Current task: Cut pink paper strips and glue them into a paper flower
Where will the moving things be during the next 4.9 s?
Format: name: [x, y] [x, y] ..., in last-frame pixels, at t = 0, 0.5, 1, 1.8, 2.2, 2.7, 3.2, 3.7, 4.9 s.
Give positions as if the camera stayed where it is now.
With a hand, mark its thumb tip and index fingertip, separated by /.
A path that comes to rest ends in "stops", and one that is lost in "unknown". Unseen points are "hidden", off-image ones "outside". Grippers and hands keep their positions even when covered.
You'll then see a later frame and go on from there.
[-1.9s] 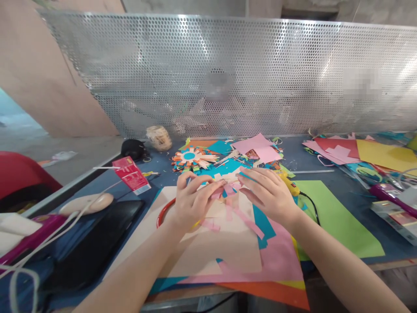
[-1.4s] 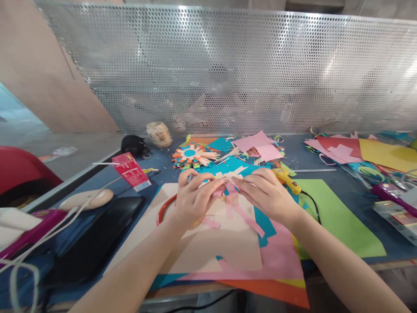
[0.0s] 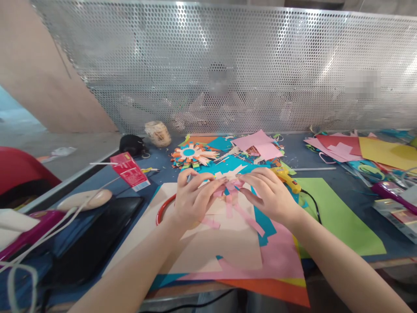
pink and cream paper flower with blue center: [231, 180] [231, 183] [237, 193] [237, 193] [235, 182] [231, 178] [232, 180] [232, 181] [235, 192]
left hand: [218, 189]/[225, 182] [224, 187]/[227, 177] [236, 193]/[232, 175] [237, 194]/[231, 176] [229, 189]/[228, 175] [217, 185]/[226, 180] [218, 187]/[226, 181] [219, 187]/[227, 181] [238, 193]/[232, 176]
right hand: [243, 189]/[236, 181] [244, 187]/[237, 177] [248, 177]/[247, 167] [247, 178]/[247, 171] [247, 179]/[247, 171] [246, 188]/[241, 185] [247, 189]/[241, 185] [248, 188]/[239, 183] [248, 175]/[246, 178]

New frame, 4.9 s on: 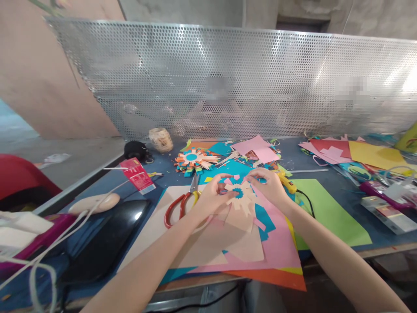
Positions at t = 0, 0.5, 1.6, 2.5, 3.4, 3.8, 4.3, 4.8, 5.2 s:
pink and cream paper flower with blue center: [237, 192] [235, 185] [250, 168] [253, 161] [238, 175] [236, 173] [241, 167] stops
left hand: [239, 192]/[233, 178] [234, 187]/[227, 175] [219, 171]/[214, 173] [214, 170]/[214, 177] [242, 196]/[238, 188] [242, 197]/[238, 197] [221, 194]/[218, 199] [233, 214]/[227, 213] [233, 213]/[229, 212]
right hand: [248, 176]/[246, 180] [242, 185]/[248, 191] [252, 176]/[252, 178] [257, 169]/[258, 176] [246, 180]/[249, 192] [246, 178]/[247, 191] [248, 173]/[246, 179] [251, 170]/[250, 177] [249, 171]/[250, 178]

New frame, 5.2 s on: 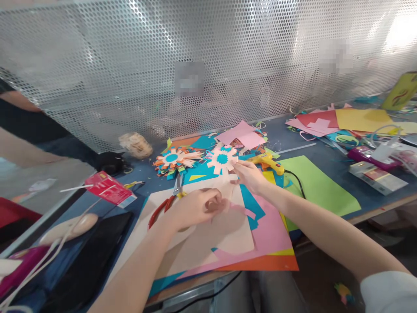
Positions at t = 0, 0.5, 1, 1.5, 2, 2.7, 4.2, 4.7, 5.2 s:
pink and cream paper flower with blue center: [222, 159] [220, 162] [217, 169] [215, 171] [217, 169] [215, 170] [215, 174] [216, 171] [219, 166]
left hand: [220, 207]/[217, 206] [214, 207]/[218, 211] [220, 203]/[216, 208] [212, 213]/[214, 206] [215, 208]/[219, 204] [217, 205]/[222, 211] [215, 203]/[218, 203] [216, 196]/[218, 197] [218, 197]/[210, 193]
right hand: [228, 161]/[233, 168] [226, 163]/[231, 171] [224, 170]/[232, 179] [222, 172]/[232, 181] [223, 169]/[230, 176] [221, 171]/[227, 178] [219, 175]/[230, 183] [222, 171]/[229, 176] [225, 167]/[232, 173]

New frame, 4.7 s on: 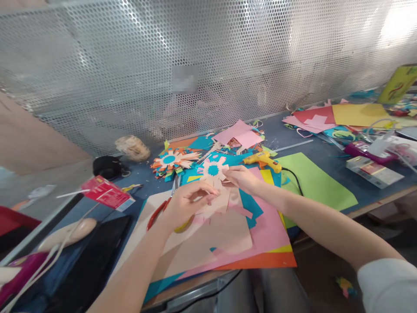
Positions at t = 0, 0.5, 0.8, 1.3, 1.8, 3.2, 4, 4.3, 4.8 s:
pink and cream paper flower with blue center: [213, 170] [215, 166] [216, 164] [215, 166] [215, 167] [215, 167] [214, 169] [214, 169] [219, 157]
left hand: [214, 196]/[215, 197] [214, 196]/[207, 193] [214, 198]/[210, 180] [212, 195]/[210, 194] [214, 198]/[207, 197] [211, 195]/[210, 193] [212, 202]/[210, 204] [206, 215]/[205, 211] [178, 253]/[183, 271]
right hand: [219, 171]/[226, 176] [221, 167]/[229, 172] [222, 166]/[230, 171] [222, 167]/[231, 173] [222, 166]/[231, 173] [221, 167]/[231, 173] [221, 169]/[230, 174] [222, 169]/[229, 174] [226, 158]/[232, 164]

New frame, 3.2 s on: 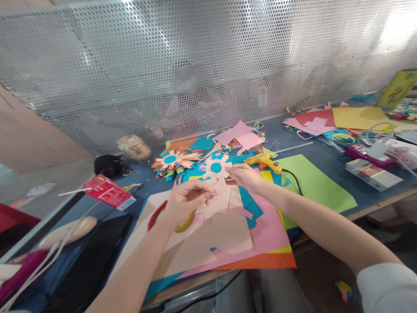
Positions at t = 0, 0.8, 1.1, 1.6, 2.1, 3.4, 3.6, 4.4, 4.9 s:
pink and cream paper flower with blue center: [216, 168] [216, 169] [215, 170] [221, 158] [231, 148] [226, 155] [225, 155] [222, 156] [221, 160]
left hand: [212, 195]/[211, 193] [213, 202]/[212, 204] [208, 215]/[206, 211] [180, 252]/[186, 269] [240, 190]/[243, 188] [258, 214]/[260, 218] [261, 217]/[271, 218] [258, 239]/[273, 227] outside
right hand: [222, 168]/[232, 174] [222, 169]/[231, 175] [223, 169]/[230, 175] [227, 159]/[233, 165] [238, 151]/[237, 157] [231, 155]/[234, 161] [230, 155]/[233, 162] [227, 156]/[231, 162] [225, 159]/[231, 165]

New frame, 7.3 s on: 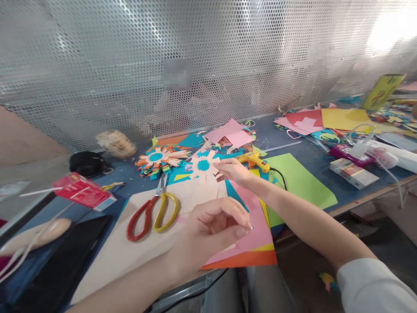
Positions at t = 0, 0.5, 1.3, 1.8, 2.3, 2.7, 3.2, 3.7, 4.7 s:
pink and cream paper flower with blue center: [203, 165] [202, 165] [202, 167] [202, 165] [199, 162] [198, 172] [204, 179] [204, 179] [201, 173]
left hand: [251, 229]/[246, 232] [251, 252]/[252, 254] [257, 262]/[254, 262] [250, 258]/[259, 262] [162, 182]/[174, 198] [192, 173]/[180, 159] [201, 178]/[192, 167] [199, 179]/[193, 168] [191, 185]/[194, 186]
right hand: [209, 164]/[220, 170] [210, 164]/[218, 171] [210, 165]/[218, 172] [210, 165]/[219, 172] [209, 164]/[212, 171] [207, 173]/[208, 173] [208, 169]/[212, 155] [207, 172]/[211, 158] [217, 155]/[216, 158]

